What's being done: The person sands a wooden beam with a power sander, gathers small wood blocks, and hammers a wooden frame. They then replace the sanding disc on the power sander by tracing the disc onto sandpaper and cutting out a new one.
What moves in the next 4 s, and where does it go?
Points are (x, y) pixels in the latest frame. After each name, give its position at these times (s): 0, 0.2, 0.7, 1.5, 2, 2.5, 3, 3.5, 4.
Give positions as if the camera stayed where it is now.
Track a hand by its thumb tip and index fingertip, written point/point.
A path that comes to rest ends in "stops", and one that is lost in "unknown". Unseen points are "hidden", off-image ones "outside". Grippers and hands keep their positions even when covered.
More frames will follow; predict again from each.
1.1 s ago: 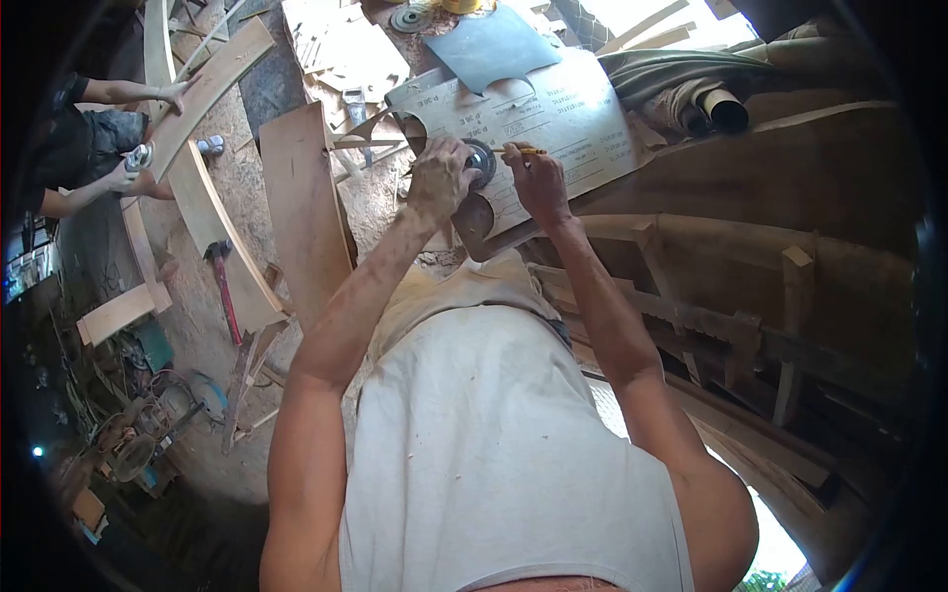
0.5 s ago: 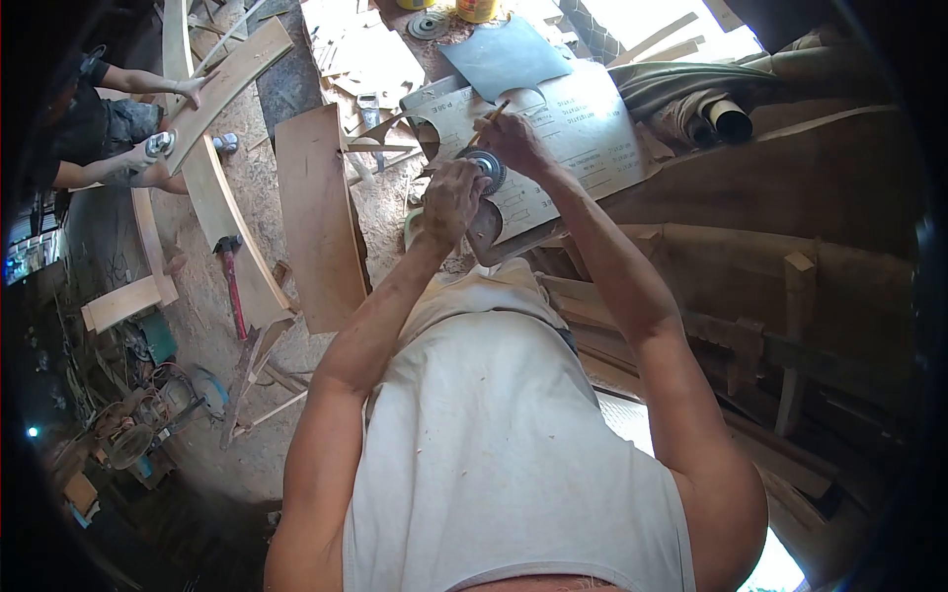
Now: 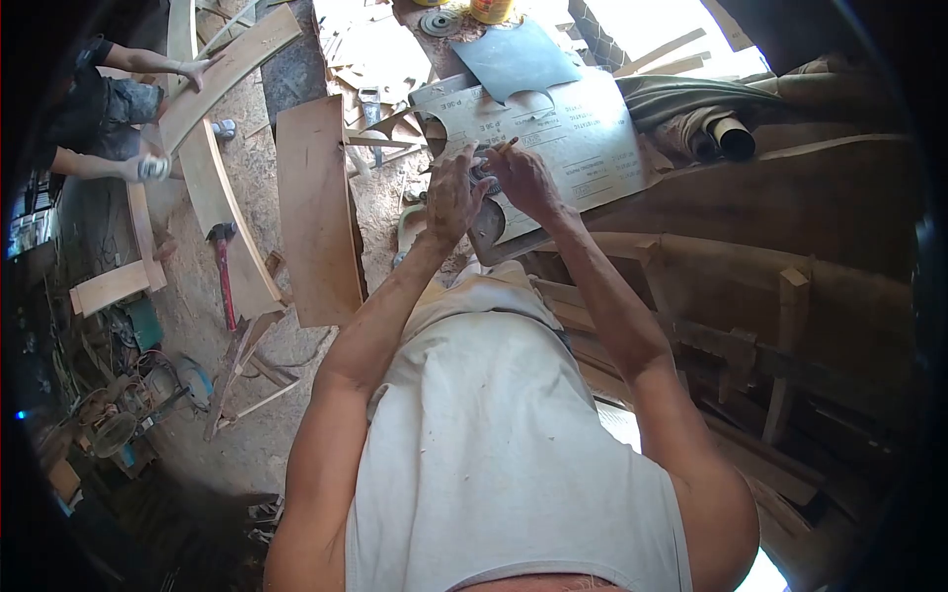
yellow pencil: (499, 152) (496, 148) (494, 130) (531, 155) (578, 190) hidden hidden hidden (365, 288)
round dark sanding disc: (483, 175) (485, 172) (480, 173) (505, 181) (542, 199) (636, 197) (543, 155) stops
large sandpaper sheet with printed back and round cutouts: (539, 151) (539, 151) (539, 151) (539, 151) (535, 149) (515, 172) (179, 298) (215, 414) (235, 500)
left hand: (493, 180)/(475, 144) (490, 181)/(476, 144) (489, 180)/(472, 145) (463, 172)/(441, 170) (468, 146)/(441, 138) (399, 153)/(406, 129) (147, 384)/(148, 369) (194, 437)/(202, 425) (237, 507)/(239, 521)
right hand: (492, 154)/(497, 165) (494, 158)/(501, 165) (484, 141)/(494, 151) (513, 175)/(525, 169) (562, 191)/(553, 192) (664, 183)/(647, 178) (563, 151)/(567, 144) (535, 134)/(539, 126) (376, 295)/(383, 295)

